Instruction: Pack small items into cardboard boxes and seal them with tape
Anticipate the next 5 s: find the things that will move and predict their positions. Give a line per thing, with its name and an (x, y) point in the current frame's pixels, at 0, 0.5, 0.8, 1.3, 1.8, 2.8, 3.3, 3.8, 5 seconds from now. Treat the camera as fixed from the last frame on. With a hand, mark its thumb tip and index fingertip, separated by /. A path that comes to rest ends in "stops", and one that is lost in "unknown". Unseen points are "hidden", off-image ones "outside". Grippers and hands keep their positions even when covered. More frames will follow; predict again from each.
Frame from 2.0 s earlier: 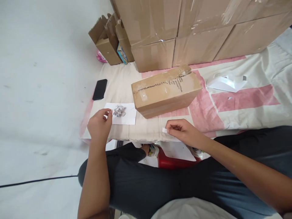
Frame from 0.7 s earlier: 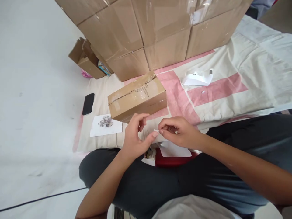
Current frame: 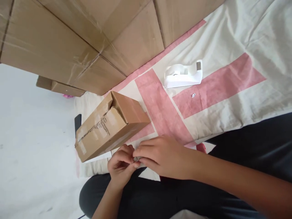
sealed cardboard box: (109, 127) (115, 123) (115, 125) (113, 126) (112, 127) (112, 125) (112, 123) (111, 123) (113, 127)
small white label with tape: (136, 159) (154, 119) (149, 119) (140, 112) (134, 114) (132, 114) (132, 117) (133, 121) (133, 121)
left hand: (139, 162)/(132, 164) (117, 141)/(91, 130) (116, 143)/(98, 132) (116, 144)/(98, 132) (116, 144)/(97, 134) (115, 143)/(99, 131) (115, 142)/(98, 130) (115, 141)/(98, 130) (114, 143)/(99, 133)
right hand: (140, 159)/(139, 164) (157, 121)/(152, 119) (154, 121)/(146, 119) (143, 115)/(134, 115) (139, 116)/(130, 117) (144, 125)/(129, 115) (144, 125)/(127, 109) (149, 133)/(133, 118) (149, 130)/(133, 124)

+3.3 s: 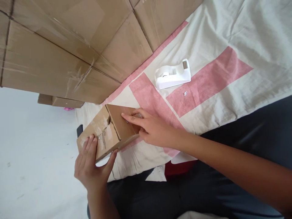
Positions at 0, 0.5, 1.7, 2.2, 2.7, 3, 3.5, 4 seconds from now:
sealed cardboard box: (109, 130) (109, 130) (113, 132) (113, 133) (114, 134) (114, 134) (115, 137) (112, 140)
left hand: (115, 148)/(95, 139) (114, 147)/(96, 139) (114, 150)/(97, 141) (114, 150)/(98, 143) (114, 151)/(97, 144) (114, 152)/(99, 144) (112, 152)/(96, 147) (111, 156)/(91, 157)
right hand: (141, 128)/(121, 115) (146, 136)/(129, 122) (146, 132)/(129, 128) (139, 135)/(127, 133) (138, 136)/(122, 126) (139, 136)/(121, 125) (140, 134)/(129, 135) (141, 133)/(142, 139)

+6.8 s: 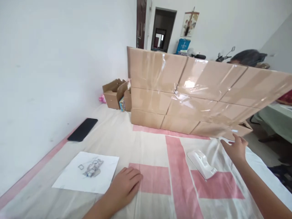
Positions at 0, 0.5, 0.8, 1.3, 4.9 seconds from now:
cardboard box with loose flaps: (114, 94) (114, 94) (114, 94) (114, 94) (156, 176)
left hand: (137, 182)/(143, 181) (99, 109)/(97, 104) (106, 99)/(105, 100) (106, 99)/(103, 99) (127, 140)/(127, 137)

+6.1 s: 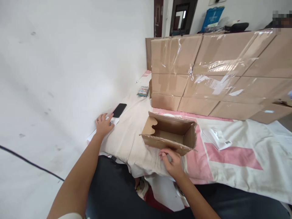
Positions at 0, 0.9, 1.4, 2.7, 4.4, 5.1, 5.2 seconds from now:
cardboard box with loose flaps: (169, 134) (184, 140) (189, 143) (184, 143) stops
white paper sheet with clips: (101, 130) (117, 130) stops
left hand: (113, 124)/(113, 115) (164, 130)/(161, 114) (188, 157)/(188, 134) (206, 171)/(211, 164) unknown
right hand: (164, 153)/(159, 154) (227, 141)/(214, 128) (217, 137)/(213, 136) (224, 135)/(223, 141) (225, 139)/(223, 141) (220, 137)/(222, 141) (220, 135)/(223, 141)

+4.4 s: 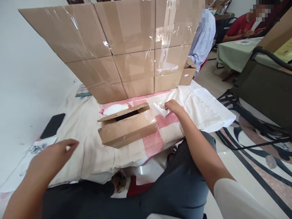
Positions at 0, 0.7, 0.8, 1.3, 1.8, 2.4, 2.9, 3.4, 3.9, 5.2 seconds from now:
cardboard box with loose flaps: (127, 126) (127, 126) (127, 126) (127, 126) (127, 126) (127, 126) (127, 126) (124, 129) (122, 130) hidden
right hand: (165, 106)/(164, 109) (161, 106)/(164, 109) (161, 104)/(164, 108) (160, 102)/(164, 107) (164, 103)/(166, 106) (164, 106)/(169, 108) (163, 105)/(169, 108) (166, 108)/(175, 109) (168, 109)/(171, 114) (167, 113)/(170, 121)

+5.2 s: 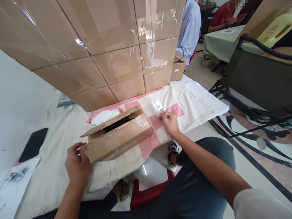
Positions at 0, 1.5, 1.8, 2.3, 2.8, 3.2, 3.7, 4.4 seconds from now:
cardboard box with loose flaps: hidden (101, 141) (101, 141) (103, 145) (115, 138) stops
strip of clear tape: (161, 113) (88, 178) (49, 192) (44, 195) (82, 148) (91, 138) (81, 144) (86, 144)
right hand: (161, 114)/(165, 121) (90, 179)/(107, 184) (59, 183)/(80, 172) (108, 130)/(111, 119) (106, 144)/(106, 128) (107, 145)/(106, 129) stops

